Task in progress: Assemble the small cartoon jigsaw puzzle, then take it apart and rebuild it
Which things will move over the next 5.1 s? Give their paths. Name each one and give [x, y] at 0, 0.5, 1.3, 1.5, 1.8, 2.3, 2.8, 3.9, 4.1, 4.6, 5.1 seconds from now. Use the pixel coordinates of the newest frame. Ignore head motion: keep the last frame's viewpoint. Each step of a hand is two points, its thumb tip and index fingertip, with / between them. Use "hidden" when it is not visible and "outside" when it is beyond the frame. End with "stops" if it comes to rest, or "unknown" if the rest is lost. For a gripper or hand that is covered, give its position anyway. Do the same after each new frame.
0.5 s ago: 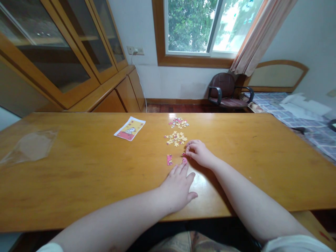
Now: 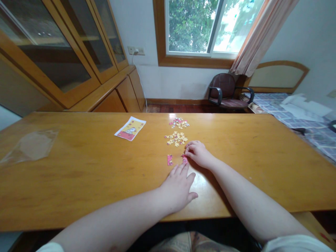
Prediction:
pink edge puzzle piece: [192, 157] [192, 157] [192, 157] [192, 157] [192, 157] [192, 157] [192, 157] [184, 165] [184, 169] [182, 166] [182, 160]
left hand: [199, 196]/[194, 175] [199, 196]/[194, 175] [198, 191]/[194, 175] [198, 189]/[193, 174] [197, 187]/[194, 174] [193, 178]/[193, 172] [183, 159]/[185, 160] [185, 168]/[183, 166] [185, 171]/[182, 167] [183, 165]/[180, 167] [183, 161]/[180, 161]
right hand: [185, 153]/[186, 156] [185, 153]/[186, 156] [195, 148]/[195, 149] [197, 150]/[196, 151] [194, 151]/[191, 153] [199, 152]/[196, 152] [200, 154]/[196, 154] [187, 166]/[187, 166] [188, 159]/[188, 157] stops

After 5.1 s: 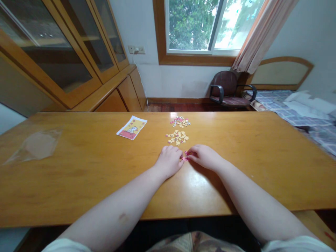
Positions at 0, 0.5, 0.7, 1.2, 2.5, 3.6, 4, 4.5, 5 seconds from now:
pink edge puzzle piece: hidden [192, 151] [193, 151] [196, 149] [185, 155] [179, 159] [180, 159] stops
right hand: [189, 157]/[188, 156] [193, 152]/[193, 152] [196, 150]/[195, 150] [197, 151]/[195, 150] [187, 155]/[189, 152] [189, 152]/[189, 151] [190, 156]/[188, 152] [189, 158]/[188, 154] [191, 158]/[189, 153]

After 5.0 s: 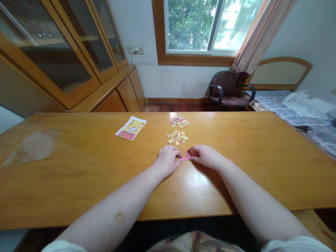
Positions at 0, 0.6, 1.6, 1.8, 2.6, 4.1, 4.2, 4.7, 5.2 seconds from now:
left hand: [181, 159]/[181, 159] [177, 151]/[178, 152] [169, 163]/[171, 154] [170, 161]/[171, 154] [172, 160]/[171, 153] stops
right hand: [191, 158]/[188, 153] [196, 156]/[193, 156] [200, 158]/[199, 157] [201, 159]/[199, 159] [193, 159]/[190, 158] [175, 161]/[176, 162] [175, 161]/[176, 161] [182, 159]/[179, 159] [182, 161]/[177, 161]

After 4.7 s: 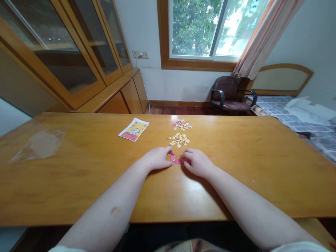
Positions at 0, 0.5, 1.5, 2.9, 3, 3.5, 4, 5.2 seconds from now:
yellow puzzle piece: hidden hidden hidden hidden [188, 141] [192, 145] [192, 146] [189, 153]
right hand: [183, 161]/[180, 161] [183, 164]/[179, 164] [186, 161]/[185, 153] [189, 153]/[190, 147] [188, 151]/[188, 141] [192, 148]/[192, 145] [191, 148]/[192, 146] [194, 155]/[190, 156]

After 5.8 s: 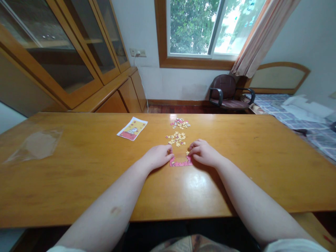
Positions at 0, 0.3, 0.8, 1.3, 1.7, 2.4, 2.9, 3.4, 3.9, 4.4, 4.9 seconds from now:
yellow puzzle piece: hidden hidden hidden hidden [186, 135] [192, 143] [192, 144] [177, 150] [172, 152] stops
left hand: [174, 156]/[171, 155] [174, 156]/[171, 155] [174, 156]/[171, 155] [173, 156]/[171, 155] [173, 155]/[170, 156] [172, 155]/[170, 155] [172, 154]/[170, 154] [175, 153]/[177, 152] [172, 150]/[171, 151] [172, 153]/[171, 153] [170, 154]/[170, 155]
right hand: [194, 155]/[188, 157] [194, 154]/[188, 157] [192, 156]/[188, 157] [189, 153]/[188, 151] [191, 138]/[186, 134] [194, 145]/[193, 144] [193, 144]/[194, 145] [180, 153]/[181, 154] [178, 158]/[176, 158] [177, 161]/[173, 160] [177, 161]/[173, 160]

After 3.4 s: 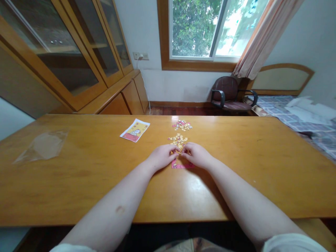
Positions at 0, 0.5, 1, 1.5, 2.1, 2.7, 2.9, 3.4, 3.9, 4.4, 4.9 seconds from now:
yellow puzzle piece: [180, 152] [174, 153] [175, 156] [174, 156] [174, 155] [173, 158] stops
left hand: [178, 155]/[179, 153] [174, 152]/[173, 153] [174, 155]/[173, 155] [172, 156]/[172, 157] [176, 167]/[175, 152] [175, 170]/[173, 157] [174, 171]/[173, 157] [173, 153]/[169, 154] [170, 146]/[171, 146] [170, 148]/[172, 143] [170, 148]/[171, 143]
right hand: [183, 155]/[183, 156] [180, 160]/[179, 160] [180, 163]/[175, 162] [180, 163]/[175, 162] [191, 165]/[190, 155] [193, 169]/[187, 157] [192, 169]/[187, 158] [190, 166]/[188, 156] [195, 146]/[194, 147] [184, 146]/[184, 137] [188, 142]/[188, 137]

